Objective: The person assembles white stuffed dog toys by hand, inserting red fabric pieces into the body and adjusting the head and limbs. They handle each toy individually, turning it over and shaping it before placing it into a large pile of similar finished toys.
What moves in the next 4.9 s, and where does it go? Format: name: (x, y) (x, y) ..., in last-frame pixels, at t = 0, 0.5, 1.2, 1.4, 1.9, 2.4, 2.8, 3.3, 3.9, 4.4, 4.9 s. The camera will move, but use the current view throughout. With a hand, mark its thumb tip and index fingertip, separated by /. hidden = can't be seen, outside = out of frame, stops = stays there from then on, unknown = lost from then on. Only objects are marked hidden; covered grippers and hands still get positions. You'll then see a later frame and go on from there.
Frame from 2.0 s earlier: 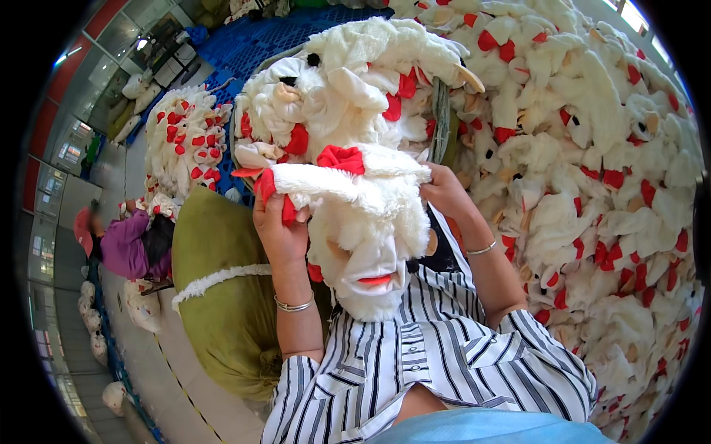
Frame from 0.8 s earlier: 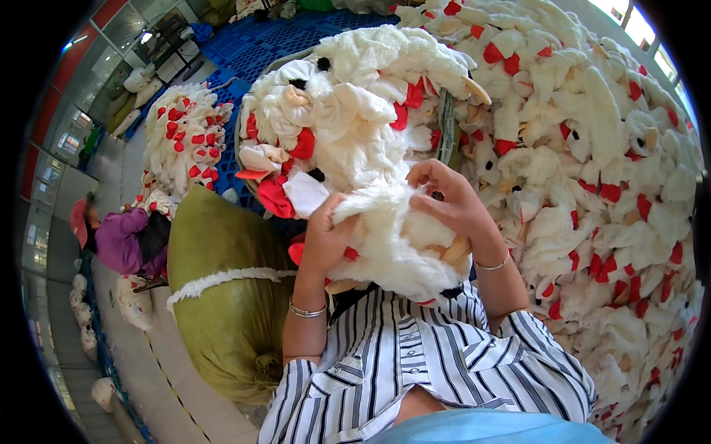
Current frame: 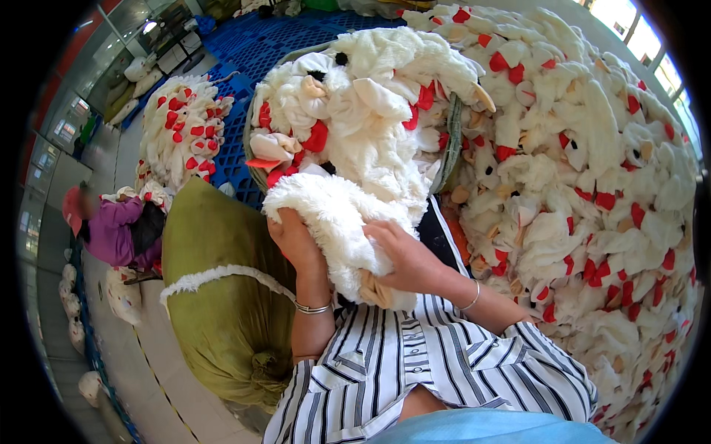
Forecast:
white plush dog skin with red paws: (344, 231) (365, 230) (431, 214) (438, 193) (413, 174) (422, 191) (419, 190) (395, 197) (405, 198) (422, 193) (456, 166)
left hand: (280, 203)/(291, 192) (294, 204)/(291, 195) (396, 235)/(386, 189) (422, 239)/(419, 167) (373, 151)/(371, 148) (416, 190)/(420, 163) (409, 175)/(406, 169) (397, 166)/(398, 162) (390, 178)/(390, 170) (395, 221)/(383, 184) (325, 195)/(327, 188)
right hand: (377, 273)/(369, 231) (441, 212)/(442, 203) (479, 160)/(468, 157) (476, 140)/(463, 140) (428, 130)/(421, 147) (423, 146)/(414, 147) (432, 139)/(432, 136) (422, 204)/(410, 171) (448, 195)/(448, 179) (491, 176)/(490, 171) (582, 147)/(575, 140)

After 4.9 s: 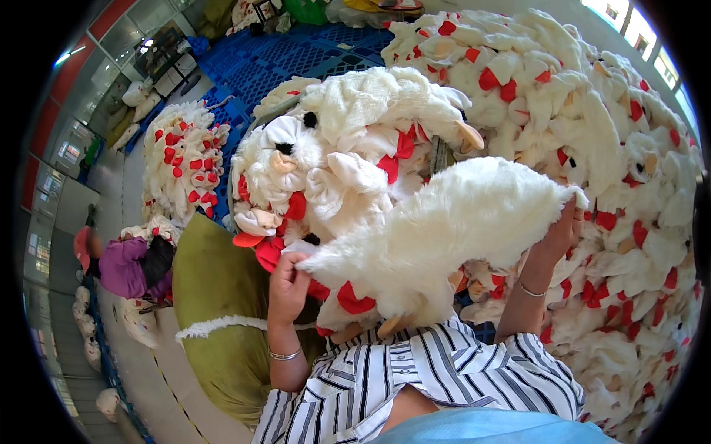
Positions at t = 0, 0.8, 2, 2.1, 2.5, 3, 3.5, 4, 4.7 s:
white plush dog skin with red paws: (428, 239) (381, 249) (397, 274) (399, 289) (365, 291) (379, 305) (372, 289) (370, 295) (381, 288)
left hand: (308, 266)/(309, 258) (210, 267)/(219, 273) (391, 319)/(380, 273) (394, 332)/(394, 299) (346, 320)/(346, 293) (402, 352)/(401, 315) (353, 320)/(343, 284) (338, 315)/(331, 294) (312, 306)/(310, 301)
right hand: (573, 196)/(566, 187) (547, 168)/(536, 165) (402, 356)/(400, 349) (384, 378)/(384, 367) (451, 354)/(417, 294) (390, 329)/(378, 299) (390, 306)/(379, 288) (384, 322)/(368, 296) (443, 267)/(436, 253)

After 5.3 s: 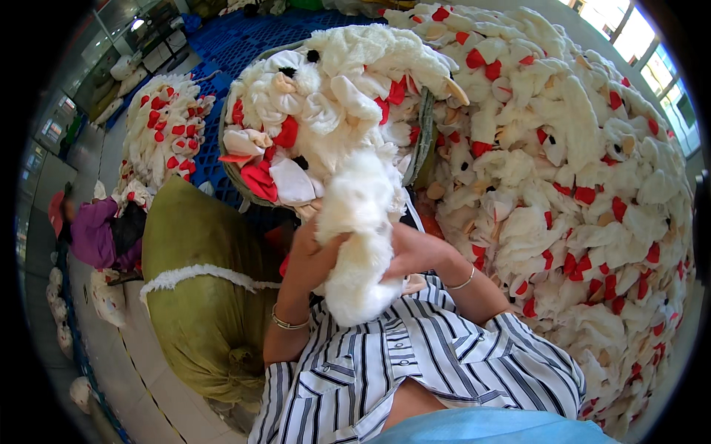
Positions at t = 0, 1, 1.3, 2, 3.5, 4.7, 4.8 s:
white plush dog skin with red paws: (358, 239) (402, 201) (534, 149) (580, 190) (580, 190) hidden hidden
white plush dog skin with red paws: (353, 133) (353, 133) (353, 133) (353, 206) (350, 184) (334, 242) (322, 236)
left hand: (337, 232)/(337, 214) (320, 252)/(324, 230) (286, 232)/(291, 227) (306, 228)/(311, 225) (300, 245)/(328, 200) (275, 220)/(276, 213) (258, 224)/(252, 214)
right hand: (373, 275)/(353, 240) (514, 158)/(496, 143) (633, 173)/(630, 156) (373, 241)/(365, 218) (356, 242)/(355, 213) (438, 200)/(397, 236) (394, 192)/(370, 201)

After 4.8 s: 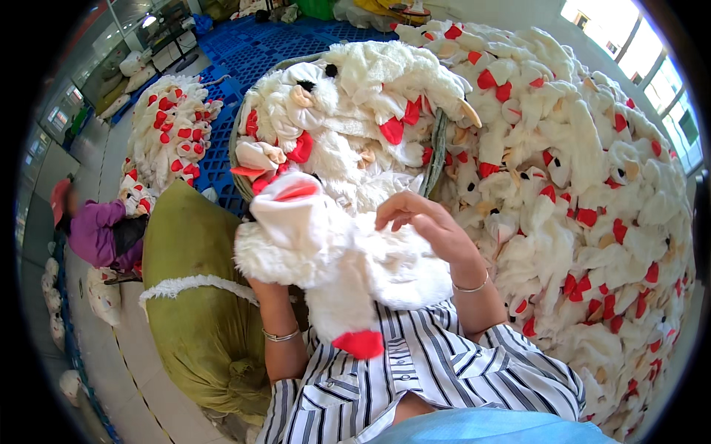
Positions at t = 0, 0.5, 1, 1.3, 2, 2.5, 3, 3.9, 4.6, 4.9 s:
white plush dog skin with red paws: (333, 255) (347, 250) (358, 247) (355, 258) (369, 271) (366, 266) (370, 258) (375, 252) (401, 239) (540, 175)
left hand: (268, 239)/(263, 228) (339, 249)/(317, 229) (343, 262)/(328, 214) (345, 244)/(338, 220) (357, 257)/(361, 243) (339, 242)/(345, 229) (334, 239)/(338, 231) (341, 225)/(343, 216) (337, 249)/(338, 246) (288, 223)/(287, 224)
right hand: (414, 219)/(387, 225) (361, 238)/(359, 204) (372, 232)/(375, 198) (384, 241)/(384, 202) (379, 231)/(373, 237) (376, 237)/(365, 227) (358, 253)/(356, 239) (366, 244)/(359, 230) (492, 167)/(483, 160) (674, 181)/(675, 170)

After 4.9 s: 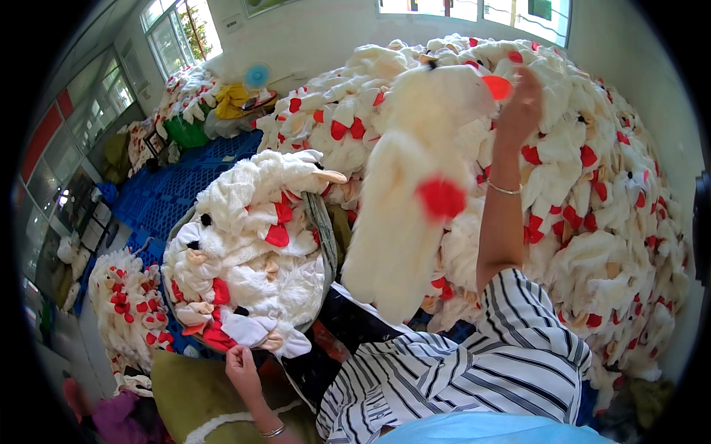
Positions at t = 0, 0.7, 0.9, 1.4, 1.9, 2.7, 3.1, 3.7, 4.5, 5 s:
white plush dog skin with red paws: (411, 183) (474, 214) (474, 214) (474, 214) (474, 214) hidden hidden hidden hidden hidden
white plush dog skin with red paws: (251, 325) (251, 325) (251, 325) (256, 326) (275, 324) (288, 350) (282, 350) (287, 339) (299, 328) (315, 292)
left hand: (247, 349)/(247, 350) (290, 310)/(279, 299) (276, 309)/(269, 301) (263, 332)/(240, 318) (275, 335)/(274, 337) (250, 330)/(250, 327) (241, 328)/(241, 320) (273, 327)/(268, 317) (301, 337)/(297, 325) (296, 338)/(288, 320)
right hand: (523, 79)/(518, 68) (303, 287)/(301, 285) (312, 299)/(312, 297) (308, 308)/(307, 308) (303, 319)/(306, 319) (294, 280)/(287, 294) (285, 332)/(270, 309) (288, 296)/(290, 290) (301, 254)/(299, 254) (361, 168)/(352, 172)

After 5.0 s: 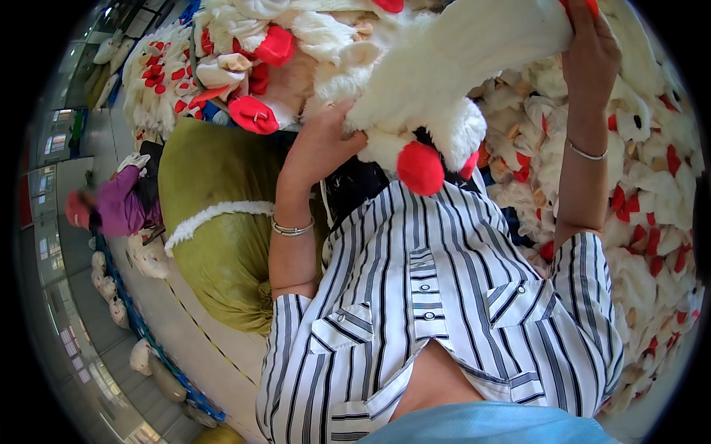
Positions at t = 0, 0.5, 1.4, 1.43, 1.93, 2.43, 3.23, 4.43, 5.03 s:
white plush dog skin with red paws: (433, 83) (418, 109) (374, 76) (374, 66) (446, 94) hidden hidden hidden hidden
white plush dog skin with red paws: hidden hidden hidden hidden (345, 75) (345, 75) (361, 129) (394, 157) (390, 147)
left hand: (362, 132)/(363, 103) (314, 101)/(314, 75) (229, 82)/(225, 83) (201, 92)/(199, 99) (220, 95)/(222, 90) (225, 91)/(230, 89) (341, 135)/(360, 128) (324, 122)/(328, 94) (334, 116)/(335, 94)

